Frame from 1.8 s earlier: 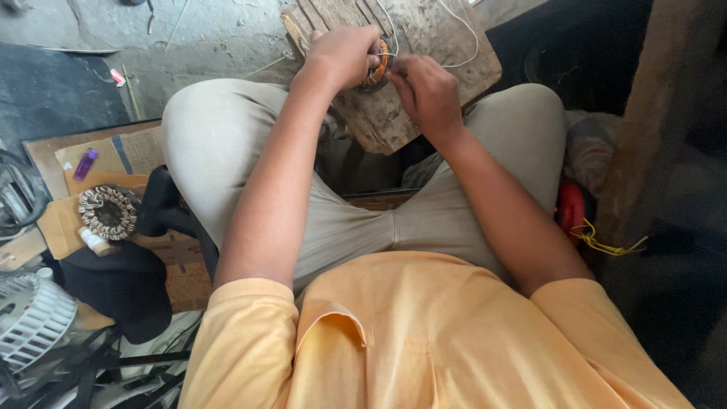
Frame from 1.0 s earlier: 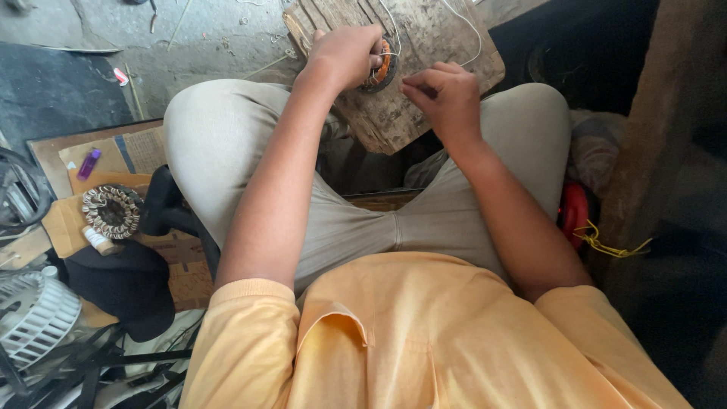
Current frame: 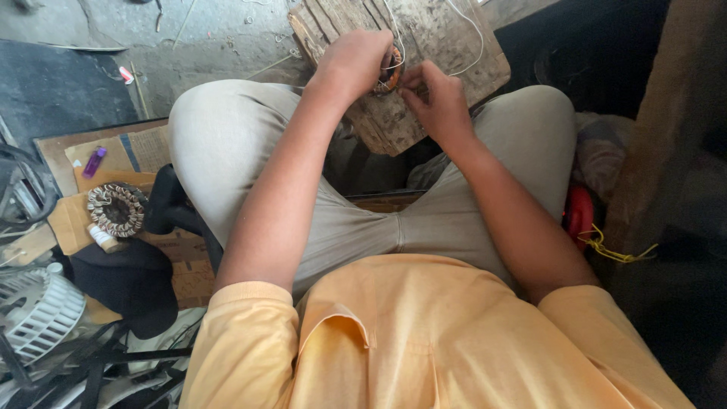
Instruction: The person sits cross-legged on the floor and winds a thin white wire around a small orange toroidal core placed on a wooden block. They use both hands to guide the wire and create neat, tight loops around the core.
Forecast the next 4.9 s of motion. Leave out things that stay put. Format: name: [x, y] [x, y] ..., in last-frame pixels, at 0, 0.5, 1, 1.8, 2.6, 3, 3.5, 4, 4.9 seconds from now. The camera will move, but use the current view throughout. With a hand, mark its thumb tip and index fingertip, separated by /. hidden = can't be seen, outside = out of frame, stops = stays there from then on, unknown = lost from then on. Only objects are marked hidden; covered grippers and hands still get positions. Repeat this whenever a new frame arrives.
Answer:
thin white string: [479, 39] [478, 39] [469, 39] [462, 35] [460, 33] [458, 31] [455, 32] [418, 148] [425, 68]
right hand: [401, 90]/[408, 80] [392, 91]/[390, 77] [383, 77]/[387, 72] [405, 52]/[402, 54] [385, 82]/[385, 69] [390, 74]/[392, 73] [379, 58]/[391, 65] [440, 148]/[445, 150] [383, 108]/[394, 112]

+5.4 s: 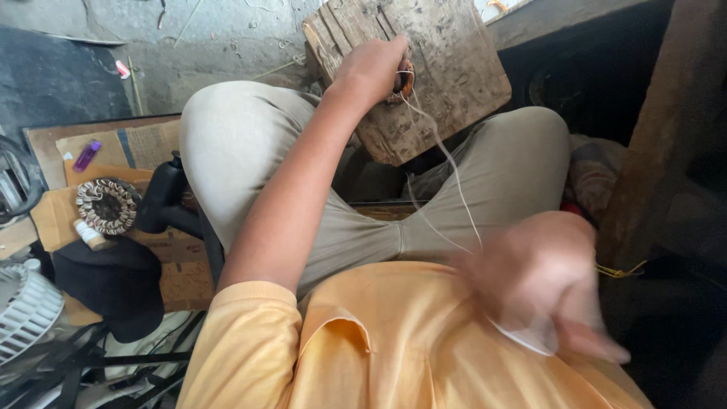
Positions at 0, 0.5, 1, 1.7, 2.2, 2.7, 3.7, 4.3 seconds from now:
orange copper-wound ring core: [400, 81] [401, 82] [400, 80] [400, 80] [403, 81] [401, 76] [393, 59] [391, 61]
thin white string: [450, 161] [418, 112] [419, 88] [415, 107] [412, 95] [412, 93] [419, 104] [428, 54]
left hand: [391, 66]/[396, 58] [394, 73]/[397, 61] [391, 69]/[396, 55] [390, 74]/[395, 59] [394, 77]/[402, 72] [400, 75]/[403, 77] [395, 82]/[400, 88] [409, 80]/[402, 80]
right hand: [495, 277]/[455, 251] [431, 112]/[441, 100] [436, 98]/[436, 110] [425, 115]/[440, 127] [433, 73]/[422, 98] [428, 69]/[426, 89] [446, 16]/[430, 43] [450, 25]/[451, 52]

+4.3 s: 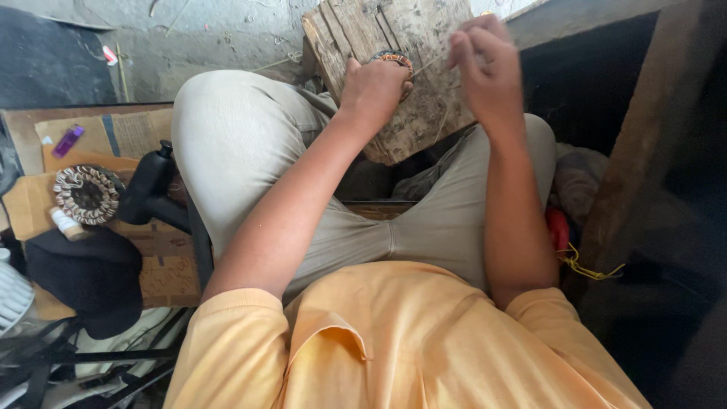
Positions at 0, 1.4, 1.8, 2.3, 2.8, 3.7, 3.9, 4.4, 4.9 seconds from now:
thin white string: [432, 64] [510, 127] [528, 103] [588, 42] [596, 23] [490, 77] [472, 42] [464, 31] [417, 39]
left hand: [408, 86]/[401, 86] [402, 38]/[393, 48] [393, 28]/[394, 42] outside outside [463, 52]/[481, 17] [444, 20]/[442, 17] outside [466, 85]/[454, 75]
right hand: [455, 37]/[454, 63] [632, 245]/[585, 233] [673, 228]/[624, 207] outside [692, 100]/[667, 36] [505, 60]/[465, 62] [509, 66]/[469, 73] [584, 75]/[573, 97] [533, 48]/[519, 43]

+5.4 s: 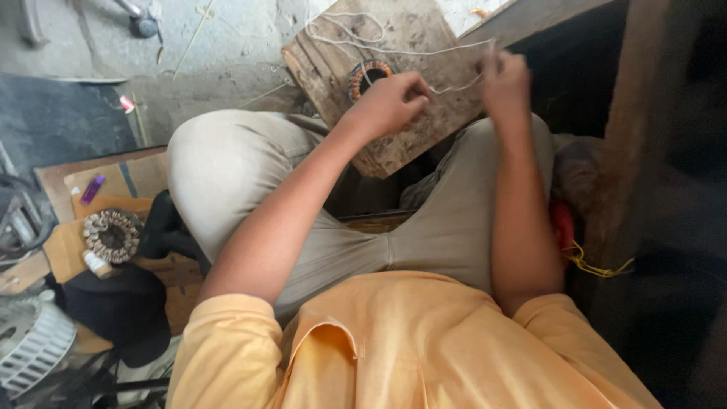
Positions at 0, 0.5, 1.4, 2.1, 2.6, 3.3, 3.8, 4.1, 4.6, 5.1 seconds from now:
orange copper-wound ring core: [371, 81] [375, 80] [382, 80] [379, 82] [380, 88] [389, 103] [384, 101] stops
thin white string: [415, 52] [430, 51] [405, 50] [419, 52] [426, 54] [413, 49] [404, 48] [413, 48] [420, 47] [427, 49]
left hand: [424, 99]/[424, 94] [411, 78]/[403, 70] [384, 99]/[378, 81] [379, 57]/[375, 58] [372, 56]/[373, 66] [400, 95]/[396, 85] [380, 74]/[369, 69] [382, 66]/[374, 61] [372, 70]/[370, 53] [377, 70]/[374, 57]
right hand: [483, 48]/[478, 57] [409, 70]/[407, 58] [429, 65]/[434, 59] [412, 72]/[419, 69] [406, 79]/[416, 79] [405, 108]/[410, 101] [410, 109]/[410, 99] [408, 109]/[411, 97] [401, 107]/[394, 96] [402, 101]/[400, 102]

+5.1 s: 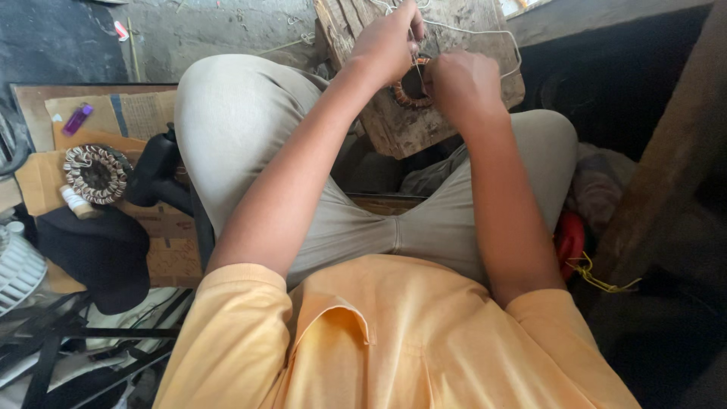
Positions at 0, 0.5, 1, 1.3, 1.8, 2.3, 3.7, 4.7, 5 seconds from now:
orange copper-wound ring core: [416, 83] [407, 76] [415, 69] [412, 68] [415, 66] [416, 65] [415, 67] [420, 67] [425, 72]
thin white string: [471, 32] [479, 35] [487, 37] [439, 115] [432, 107] [423, 85] [421, 84] [444, 120] [477, 151]
left hand: [412, 46]/[413, 31] [422, 33]/[420, 18] [414, 22]/[406, 10] [413, 24]/[406, 9] [418, 22]/[411, 7] [415, 21]/[410, 6] [416, 19]/[410, 4] [449, 17]/[448, 12] [451, 33]/[454, 32]
right hand: [434, 84]/[431, 85] [405, 87]/[414, 82] [430, 55]/[431, 56] [541, 109]/[540, 119] [417, 188]/[411, 180] [416, 99]/[428, 99] [415, 106]/[428, 106] [466, 84]/[450, 101] [429, 85]/[421, 99]

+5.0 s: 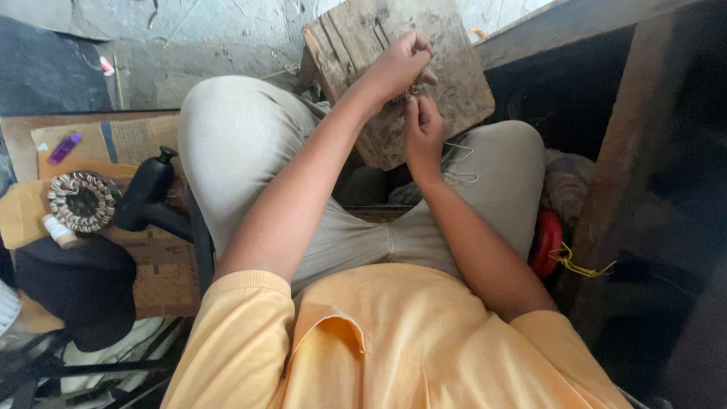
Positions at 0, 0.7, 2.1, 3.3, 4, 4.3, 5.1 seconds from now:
orange copper-wound ring core: [406, 90] [409, 94] [391, 80] [388, 84] [390, 83] [391, 84] [389, 92]
thin white string: [457, 159] [462, 167] [457, 169] [400, 150] [412, 152] [390, 147] [408, 117]
left hand: [427, 56]/[429, 55] [427, 65]/[433, 68] [385, 39]/[388, 32] [394, 46]/[398, 43] [397, 46]/[401, 44] [399, 44]/[405, 44] [405, 49]/[410, 50]
right hand: [411, 101]/[404, 113] [421, 110]/[412, 118] [425, 97]/[413, 105] [413, 99]/[421, 89] [501, 74]/[499, 61] [393, 115]/[414, 106] [422, 123]/[425, 130]

